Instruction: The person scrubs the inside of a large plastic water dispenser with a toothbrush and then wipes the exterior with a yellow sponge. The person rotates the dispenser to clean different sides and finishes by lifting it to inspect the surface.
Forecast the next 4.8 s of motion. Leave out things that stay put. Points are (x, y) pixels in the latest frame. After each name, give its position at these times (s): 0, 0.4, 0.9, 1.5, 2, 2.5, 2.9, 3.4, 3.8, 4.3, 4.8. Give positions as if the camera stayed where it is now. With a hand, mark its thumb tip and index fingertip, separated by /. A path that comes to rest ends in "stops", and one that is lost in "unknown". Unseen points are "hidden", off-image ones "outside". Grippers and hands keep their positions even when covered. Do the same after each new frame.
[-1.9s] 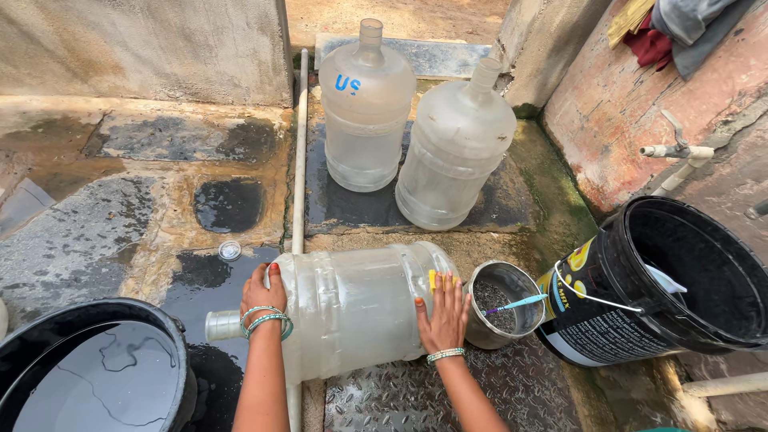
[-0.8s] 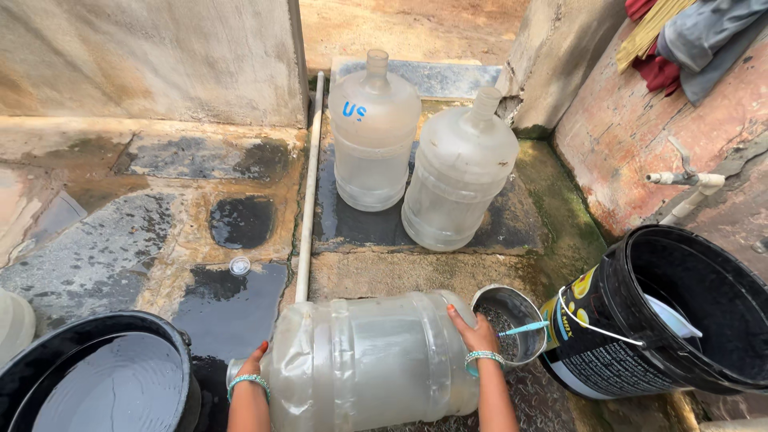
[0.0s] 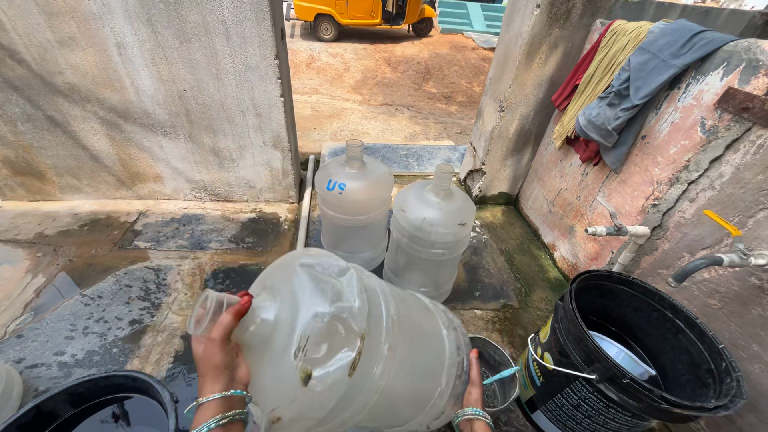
dented clear plastic water jug: (348, 348) (347, 334) (346, 335) (335, 331) (353, 382) (347, 384) (348, 344) (316, 338) (349, 396) (325, 335) (328, 333)
left hand: (245, 306)/(237, 295) (208, 349)/(195, 329) (133, 389)/(136, 349) (125, 390)/(126, 339) (270, 323)/(257, 306) (244, 332)/(239, 320) (196, 345)/(200, 326) (123, 408)/(119, 358) (247, 334)/(235, 320) (218, 340)/(213, 327) (152, 364)/(153, 338)
right hand: (481, 353)/(463, 348) (539, 357)/(511, 326) (545, 355)/(521, 329) (573, 335)/(512, 325) (473, 382)/(445, 381) (468, 369)/(452, 367) (557, 368)/(516, 326) (626, 357)/(547, 323) (465, 383)/(439, 387) (476, 355)/(465, 342) (518, 368)/(502, 340)

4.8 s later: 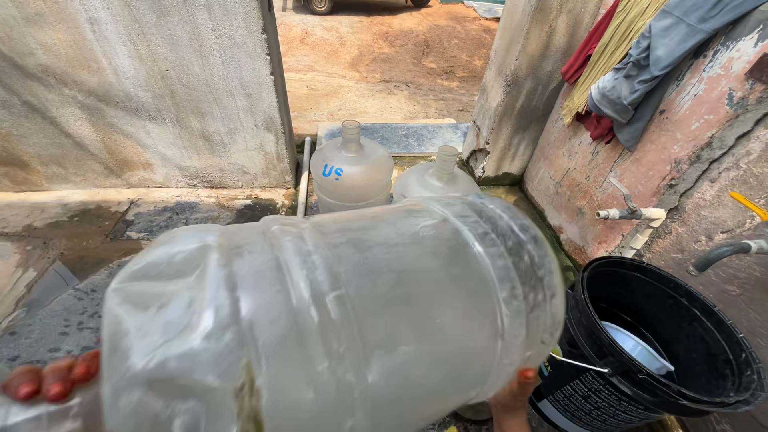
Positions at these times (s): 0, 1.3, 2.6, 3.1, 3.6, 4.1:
dented clear plastic water jug: (324, 322) (374, 334) (333, 343) (351, 333) (317, 329) (366, 369)
left hand: (135, 361)/(136, 333) (141, 357)/(152, 334) (163, 354)/(162, 330) (169, 365)/(167, 340) (177, 358)/(175, 334) (209, 307)/(216, 308)
right hand: (522, 352)/(505, 322) (550, 361)/(531, 327) (518, 360)/(507, 331) (541, 379)/(516, 336) (538, 364)/(521, 328) (484, 333)/(479, 339)

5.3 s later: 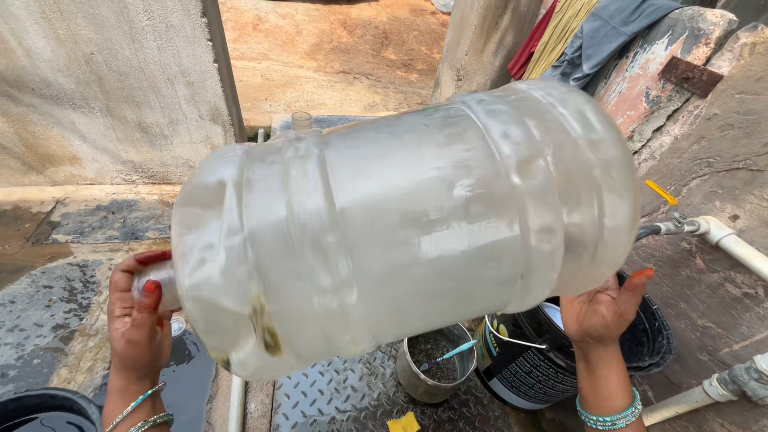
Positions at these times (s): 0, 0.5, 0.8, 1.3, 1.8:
dented clear plastic water jug: (402, 228) (356, 314) (361, 287) (375, 274) (357, 281)
left hand: (158, 291)/(160, 274) (197, 284)/(190, 309) (185, 284)/(187, 282) (174, 287)/(176, 293) (176, 297)/(173, 292)
right hand: (596, 286)/(574, 242) (485, 282)/(479, 287) (504, 281)/(497, 275) (553, 284)/(526, 261) (513, 283)/(508, 266)

